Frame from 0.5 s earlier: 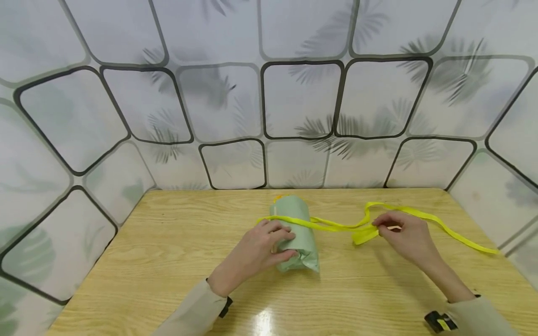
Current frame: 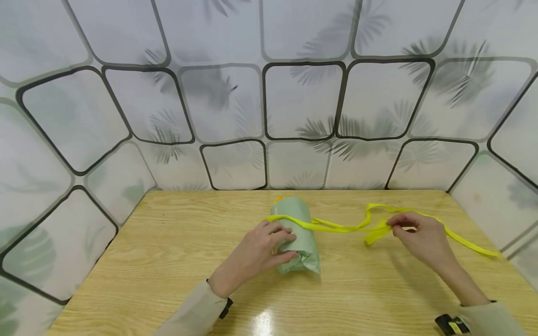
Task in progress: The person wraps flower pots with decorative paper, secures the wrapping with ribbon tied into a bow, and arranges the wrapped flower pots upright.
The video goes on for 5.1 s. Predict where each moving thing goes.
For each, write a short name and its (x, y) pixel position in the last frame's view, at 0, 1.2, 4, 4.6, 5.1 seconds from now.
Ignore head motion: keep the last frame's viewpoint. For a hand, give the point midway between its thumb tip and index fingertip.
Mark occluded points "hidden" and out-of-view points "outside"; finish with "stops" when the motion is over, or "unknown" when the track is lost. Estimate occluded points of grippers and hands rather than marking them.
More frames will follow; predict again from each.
yellow ribbon: (336, 229) (306, 227) hidden (334, 252) (334, 252)
right hand: (390, 225) (318, 238) unknown

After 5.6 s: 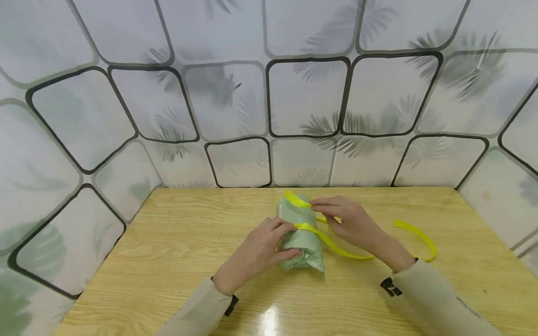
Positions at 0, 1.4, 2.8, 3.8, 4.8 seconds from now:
yellow ribbon: (319, 234) (299, 215) (294, 217) (298, 215) (292, 219)
left hand: (298, 242) (294, 239) (242, 232) (281, 220) (250, 232)
right hand: (318, 212) (303, 250) stops

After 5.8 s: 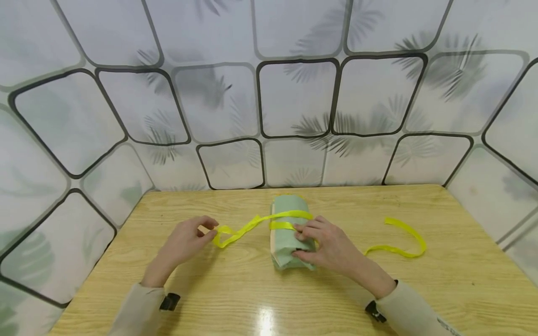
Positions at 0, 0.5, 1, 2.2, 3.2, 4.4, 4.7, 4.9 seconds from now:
yellow ribbon: (282, 215) (286, 215) (290, 215) (287, 221) (288, 227) (286, 221) stops
left hand: (218, 229) (258, 218) (277, 221) (255, 225) (264, 220) (264, 209) stops

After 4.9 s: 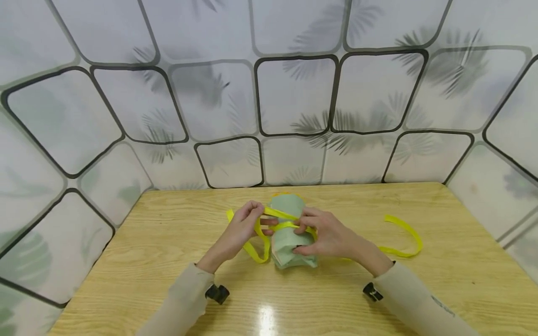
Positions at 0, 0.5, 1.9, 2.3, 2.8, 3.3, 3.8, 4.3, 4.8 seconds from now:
yellow ribbon: (284, 219) (285, 224) (291, 225) (294, 224) (296, 220) (294, 219) (298, 221) stops
left hand: (264, 210) (251, 231) (287, 226) (287, 228) (291, 223) (292, 220) (291, 221) (288, 221) (287, 226)
right hand: (296, 245) (299, 247) (300, 233) (305, 225) (299, 217) (300, 221) (304, 219) (300, 225) (303, 225)

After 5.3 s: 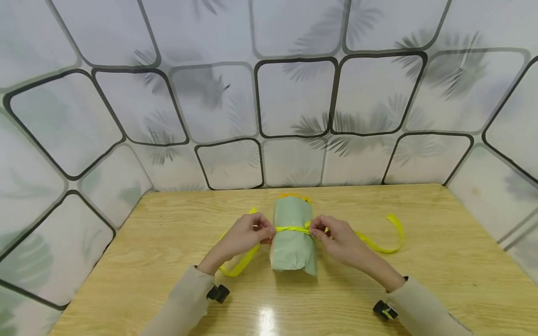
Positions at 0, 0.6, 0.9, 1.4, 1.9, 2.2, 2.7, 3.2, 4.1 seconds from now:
right hand: (311, 232) (310, 231) (308, 228) (315, 217) (313, 231) (317, 231) (330, 234) (327, 227) (336, 221)

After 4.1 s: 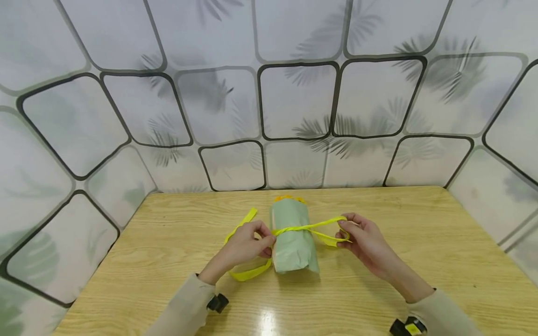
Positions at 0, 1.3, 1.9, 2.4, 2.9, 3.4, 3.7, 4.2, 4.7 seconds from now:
left hand: (273, 239) (293, 243) stops
right hand: (337, 222) (328, 226) (336, 225) (338, 227) (352, 228) (354, 231) (361, 229) (360, 231) (367, 235)

